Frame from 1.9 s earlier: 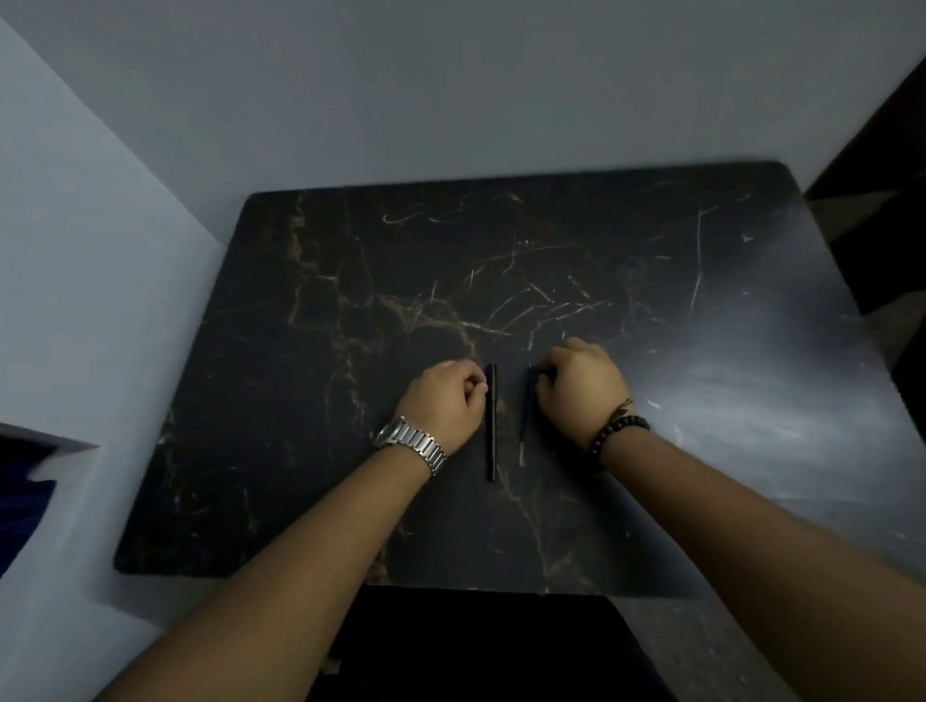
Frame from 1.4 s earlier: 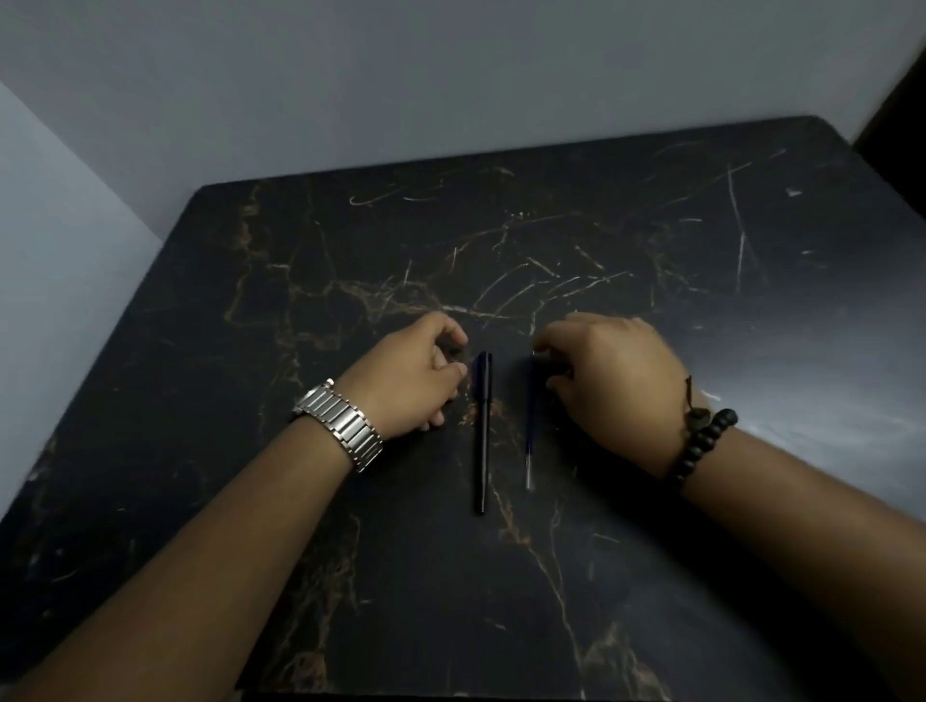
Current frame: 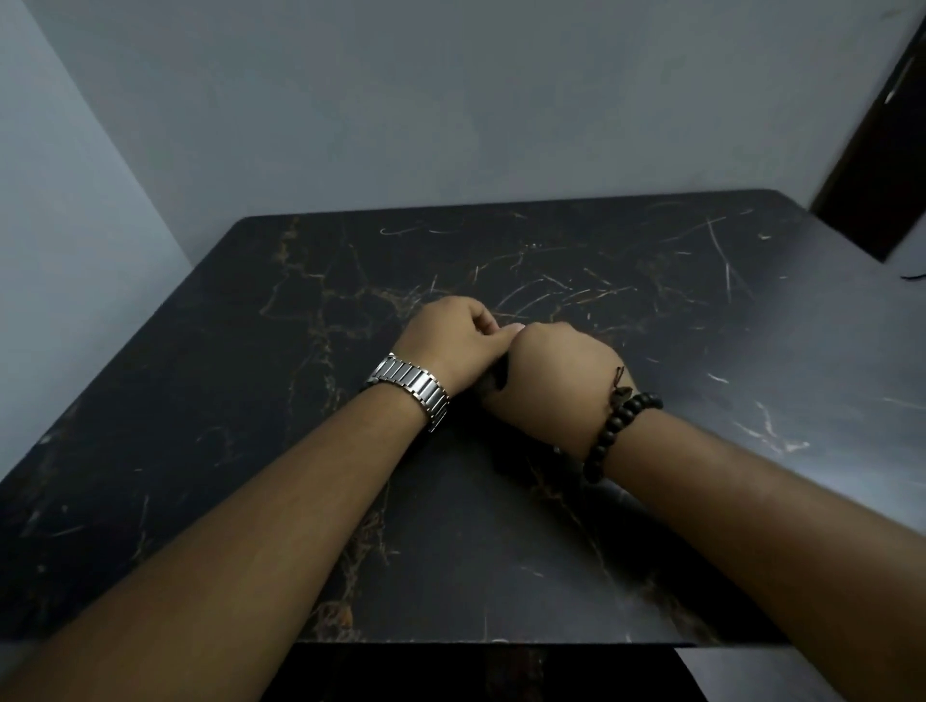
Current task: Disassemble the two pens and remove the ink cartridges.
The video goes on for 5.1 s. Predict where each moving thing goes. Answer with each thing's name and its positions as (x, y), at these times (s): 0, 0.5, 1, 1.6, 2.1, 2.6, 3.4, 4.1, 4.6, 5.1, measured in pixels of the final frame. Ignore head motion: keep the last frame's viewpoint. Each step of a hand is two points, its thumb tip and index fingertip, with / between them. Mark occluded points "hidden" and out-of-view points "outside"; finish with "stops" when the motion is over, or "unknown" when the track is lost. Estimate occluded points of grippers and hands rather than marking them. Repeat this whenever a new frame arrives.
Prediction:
black pen barrel: hidden (514, 380) (529, 397) (548, 402) (546, 390) hidden hidden hidden (515, 408) (519, 408)
black pen cap: hidden (516, 276) (517, 301) (522, 311) (525, 308) (526, 301) (475, 309) hidden hidden hidden
blue and black pen tip section: hidden hidden hidden hidden hidden hidden (523, 349) (529, 344) (512, 320) (510, 317)
left hand: (517, 324)/(497, 341) (535, 285)/(540, 305) (526, 319)/(530, 324) (534, 327)/(532, 332) (537, 322)/(532, 333) (530, 316)/(546, 324) (483, 308)/(482, 322) (484, 299)/(484, 327) (502, 326)/(534, 315) (501, 326)/(527, 311)
right hand: (486, 374)/(509, 367) (516, 327)/(522, 358) (515, 342)/(511, 373) (524, 350)/(527, 381) (533, 349)/(545, 367) (528, 341)/(530, 347) (520, 367)/(526, 409) (522, 367)/(525, 409) (508, 367)/(495, 388) (519, 376)/(494, 387)

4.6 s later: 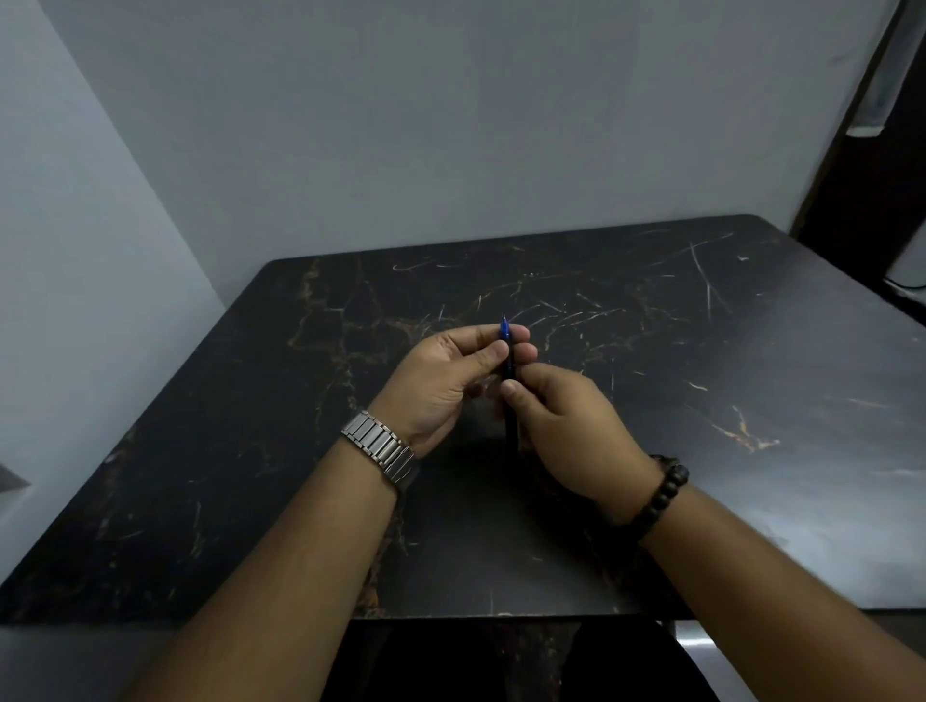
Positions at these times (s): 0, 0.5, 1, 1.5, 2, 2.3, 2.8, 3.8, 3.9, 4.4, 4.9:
blue and black pen tip section: (506, 340) (505, 337) (513, 338) (516, 332) (516, 336) (517, 336) (516, 336) (517, 334) (517, 334) (521, 331) (492, 299)
left hand: (498, 346)/(524, 335) (497, 345)/(518, 332) (520, 343)/(524, 332) (498, 347)/(527, 329) (499, 351)/(530, 331) (517, 355)/(519, 337) (514, 345)/(512, 325) (505, 341)/(523, 326) (517, 342)/(517, 326) (514, 340)/(525, 327) (508, 306)/(503, 306)
right hand: (504, 380)/(494, 399) (514, 387)/(493, 398) (512, 387)/(499, 392) (510, 383)/(500, 386) (510, 387)/(501, 393) (511, 387)/(503, 388) (509, 388)/(503, 393) (508, 389)/(508, 391) (508, 389)/(508, 390) (507, 388)/(514, 388) (498, 399)/(511, 395)

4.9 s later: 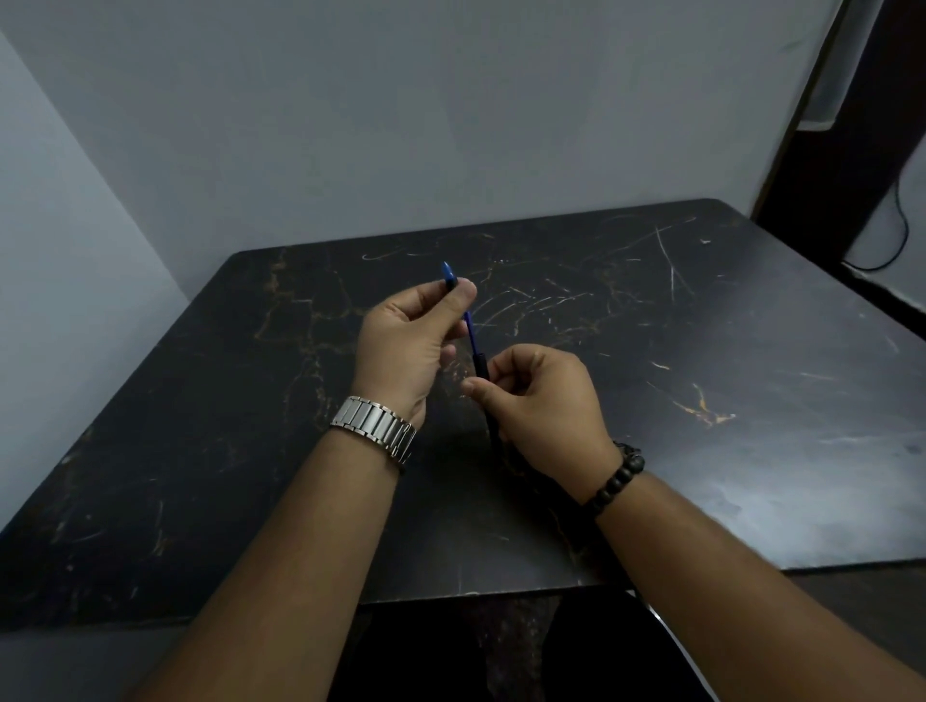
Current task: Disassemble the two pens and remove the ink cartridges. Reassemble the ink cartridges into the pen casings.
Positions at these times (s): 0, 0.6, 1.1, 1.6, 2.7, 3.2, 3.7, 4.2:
black pen barrel: (489, 408) (493, 407) (494, 409) (487, 414) (478, 428) stops
blue and black pen tip section: (451, 282) (433, 385) (433, 391) stops
blue ink cartridge: (470, 333) (484, 329) (484, 332) (478, 340) (342, 298) (243, 448) (262, 435) (349, 410)
left hand: (470, 290)/(465, 290) (440, 396)/(426, 392) (444, 387)/(422, 392) (436, 322)/(449, 345) (348, 253)/(340, 251) (296, 400)/(259, 409) (297, 393)/(267, 404) (374, 378)/(342, 387)
right hand: (464, 383)/(476, 380) (470, 371)/(484, 382) (471, 373)/(488, 385) (465, 382)/(479, 392) (456, 394)/(473, 407) stops

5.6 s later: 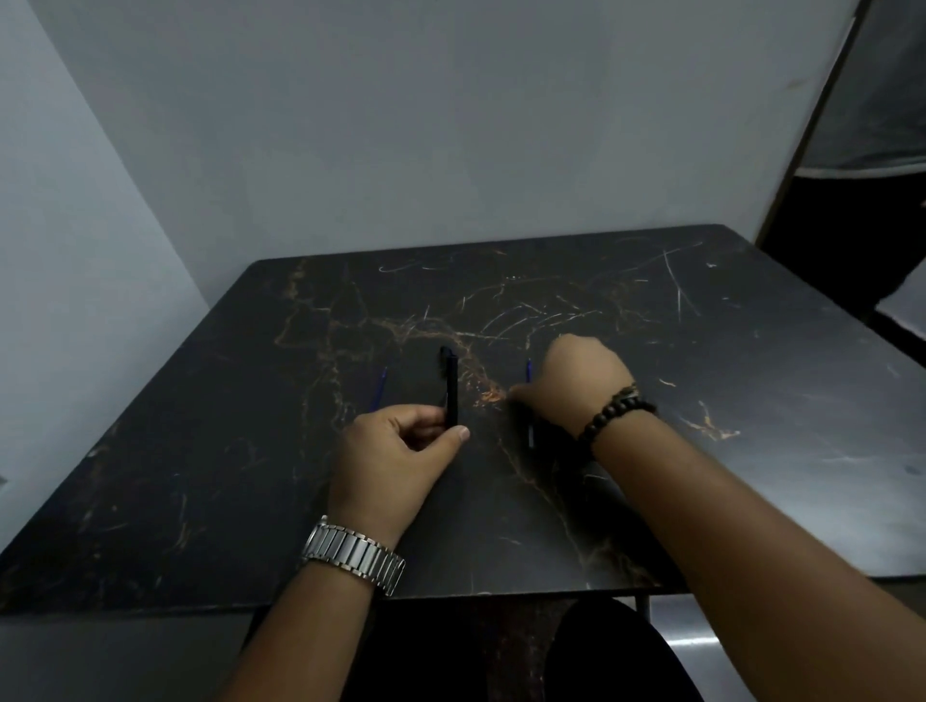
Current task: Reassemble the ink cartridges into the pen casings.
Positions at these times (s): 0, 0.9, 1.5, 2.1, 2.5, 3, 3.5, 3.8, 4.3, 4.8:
black pen barrel: (451, 404) (455, 409) (456, 408) (454, 406) (452, 403) (430, 396) (425, 396) (427, 397) (441, 401) (444, 404)
blue and black pen tip section: (449, 401) (449, 401) (449, 401) (449, 401) (449, 401) (449, 401) (457, 353) (462, 321) (472, 265) (455, 283)
blue ink cartridge: (530, 401) (508, 282) (482, 295) (482, 291) (457, 318) (424, 325) (417, 327) (421, 327) (444, 329) (448, 333)
left hand: (465, 431)/(453, 415) (465, 431)/(456, 417) (464, 429)/(453, 413) (462, 428)/(453, 414) (462, 425)/(451, 409) (443, 417)/(433, 406) (437, 415)/(427, 404) (439, 416)/(428, 407) (449, 423)/(442, 409) (453, 424)/(445, 409)
right hand: (517, 385)/(551, 388) (519, 260)/(518, 269) (489, 279)/(488, 285) (485, 277)/(484, 283) (456, 332)/(459, 338) (471, 343)/(463, 351) (440, 379)/(459, 377) (455, 366)/(471, 376) (484, 246)/(479, 259) (462, 269)/(455, 282)

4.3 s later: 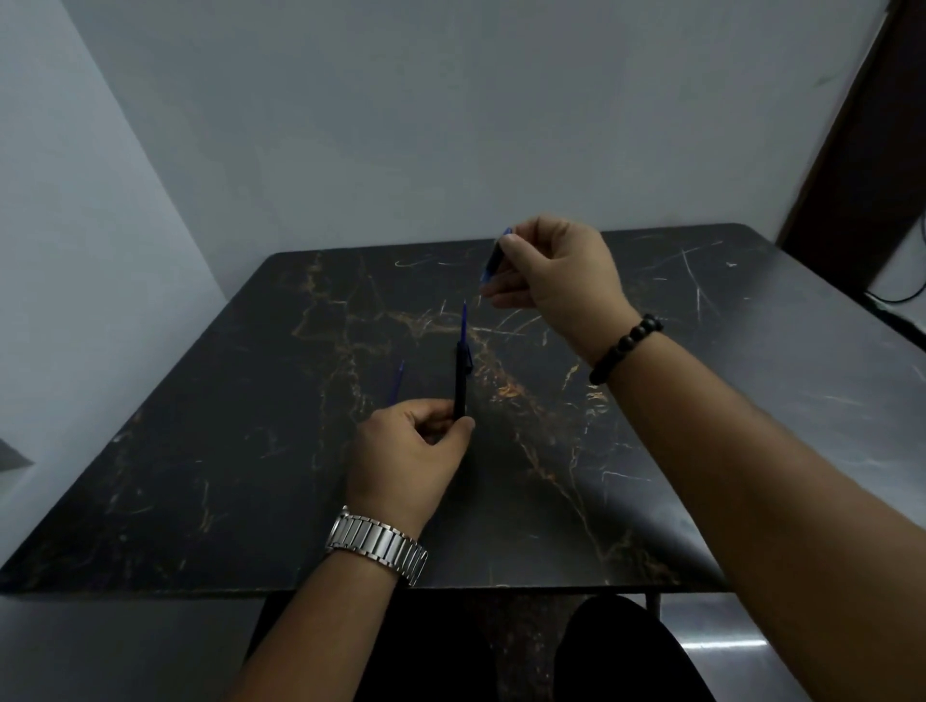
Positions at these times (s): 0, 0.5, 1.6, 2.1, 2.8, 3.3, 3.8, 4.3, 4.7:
blue and black pen tip section: (495, 259) (477, 277) (471, 323) (471, 326) (473, 331) (474, 328) (478, 330) (482, 333) (487, 336)
right hand: (507, 240)/(501, 253) (483, 263)/(476, 276) (473, 307)/(471, 316) (479, 312)/(470, 318) (475, 340)/(467, 334) (476, 338)/(463, 341) (484, 340)/(465, 324) (489, 339)/(468, 320) (483, 344)/(473, 326)

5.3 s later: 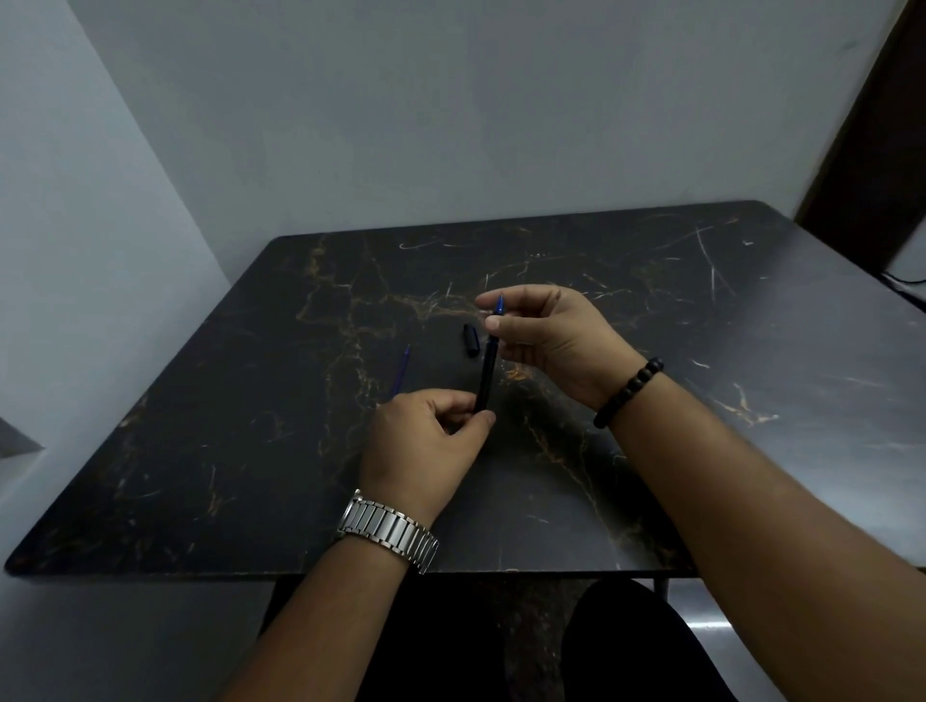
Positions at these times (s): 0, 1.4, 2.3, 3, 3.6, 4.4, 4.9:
black pen barrel: (485, 389) (487, 389) (486, 390) (492, 388) (518, 382) (519, 386) (531, 376)
black pen cap: (470, 340) (470, 340) (470, 340) (470, 340) (473, 341) (507, 263) (525, 266)
blue and black pen tip section: (498, 318) (501, 317) (492, 319) (496, 317) (529, 309) (515, 315) (528, 307)
left hand: (489, 409)/(477, 391) (491, 409)/(477, 394) (490, 414)/(477, 396) (503, 413)/(490, 400) (489, 317)/(451, 324) (499, 246)/(506, 241) (517, 253)/(530, 241)
right hand: (490, 327)/(481, 306) (493, 322)/(487, 311) (500, 326)/(478, 317) (503, 330)/(484, 319) (529, 323)/(515, 314) (517, 331)/(505, 320) (530, 317)/(519, 303)

